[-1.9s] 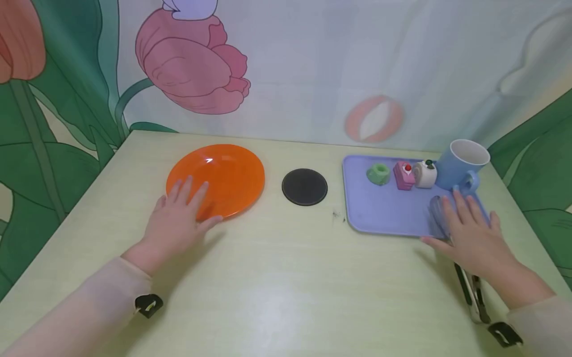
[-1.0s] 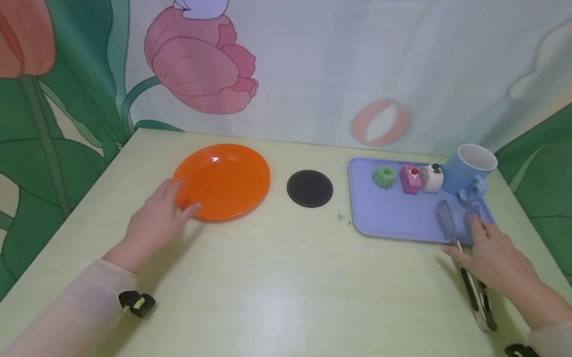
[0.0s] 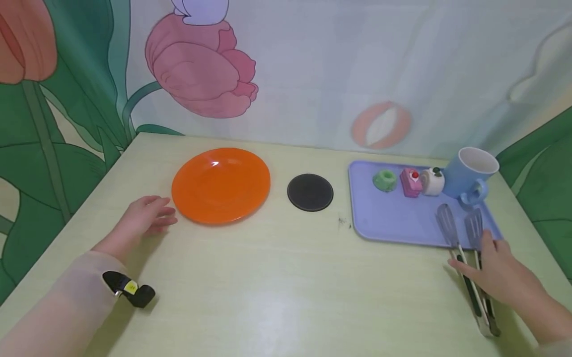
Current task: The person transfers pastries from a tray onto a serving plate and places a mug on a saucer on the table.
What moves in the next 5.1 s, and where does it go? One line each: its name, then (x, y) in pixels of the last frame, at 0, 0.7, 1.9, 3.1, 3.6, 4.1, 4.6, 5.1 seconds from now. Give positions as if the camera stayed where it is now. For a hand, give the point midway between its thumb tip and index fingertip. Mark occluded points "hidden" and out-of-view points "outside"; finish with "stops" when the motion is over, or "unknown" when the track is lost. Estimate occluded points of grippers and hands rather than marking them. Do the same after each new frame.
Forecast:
metal tongs: (470, 260) (470, 260) (470, 260) (473, 256) (474, 256) (479, 254) stops
left hand: (175, 195) (188, 202) stops
right hand: (456, 238) (457, 244) (459, 248) (460, 246) (460, 246) (467, 250) stops

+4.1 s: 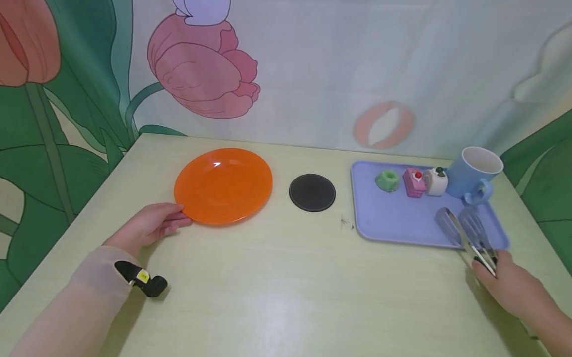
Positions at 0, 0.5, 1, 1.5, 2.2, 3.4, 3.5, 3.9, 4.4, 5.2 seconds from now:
metal tongs: (483, 258) (484, 259) (485, 255) (485, 255) (476, 248) (462, 242) (457, 239) (451, 232) (443, 228) (437, 225)
right hand: (470, 251) (470, 252) (468, 250) (469, 247) (459, 243) (449, 235) (443, 236) (438, 226) (432, 225) (426, 219)

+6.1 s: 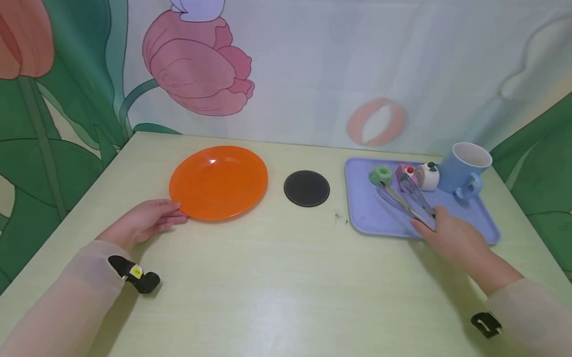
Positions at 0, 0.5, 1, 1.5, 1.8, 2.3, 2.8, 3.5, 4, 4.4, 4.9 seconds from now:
metal tongs: (424, 215) (421, 213) (418, 210) (415, 209) (414, 207) (412, 206) (410, 203) (406, 200) stops
right hand: (413, 212) (411, 210) (408, 207) (406, 207) (405, 206) (404, 205) (403, 201) (400, 200) (398, 197) stops

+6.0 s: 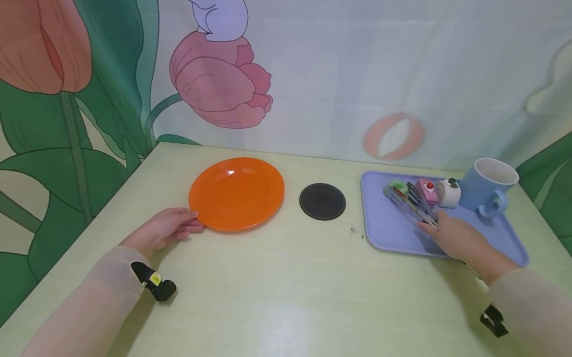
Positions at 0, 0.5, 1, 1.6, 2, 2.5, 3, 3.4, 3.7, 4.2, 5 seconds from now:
metal tongs: (427, 216) (429, 219) (433, 219) (436, 219) (435, 216) (435, 215) (433, 213) (432, 212) (430, 211) (425, 210) (418, 207)
green pastry: (398, 189) (398, 194) (400, 193) (402, 191) (401, 189) (400, 187) (398, 185) (397, 183) (395, 182) (389, 180) (381, 178)

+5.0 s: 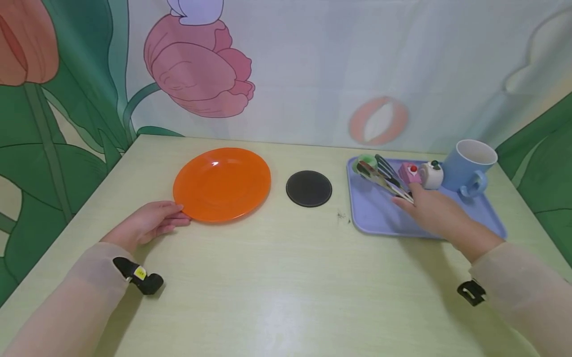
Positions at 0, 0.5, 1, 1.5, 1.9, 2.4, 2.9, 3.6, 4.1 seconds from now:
metal tongs: (402, 191) (398, 192) (391, 190) (379, 189) (376, 188) (370, 187) (363, 186) (353, 185) (345, 184)
green pastry: (366, 165) (360, 164) (353, 164) (341, 163) (338, 162) (332, 161) (326, 161) (315, 161) (306, 160)
right hand: (391, 196) (386, 195) (381, 198) (370, 192) (368, 192) (362, 192) (356, 186) (347, 185) (340, 183)

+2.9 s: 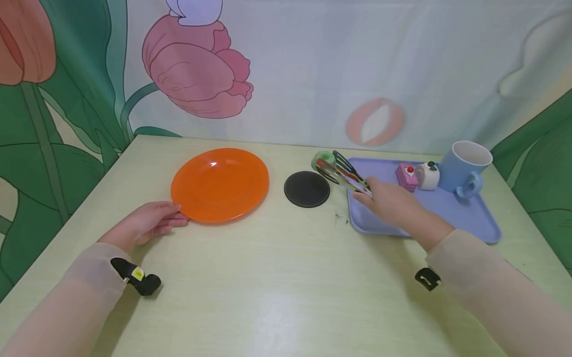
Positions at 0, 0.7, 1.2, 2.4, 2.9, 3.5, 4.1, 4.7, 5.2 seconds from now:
metal tongs: (361, 186) (350, 186) (343, 185) (326, 185) (319, 186) (316, 186) (311, 188) (304, 189) (295, 189)
green pastry: (324, 162) (313, 161) (304, 160) (288, 163) (281, 165) (279, 165) (274, 168) (268, 171) (258, 172)
right hand: (354, 186) (344, 185) (338, 183) (323, 191) (317, 191) (316, 194) (311, 195) (306, 196) (298, 196)

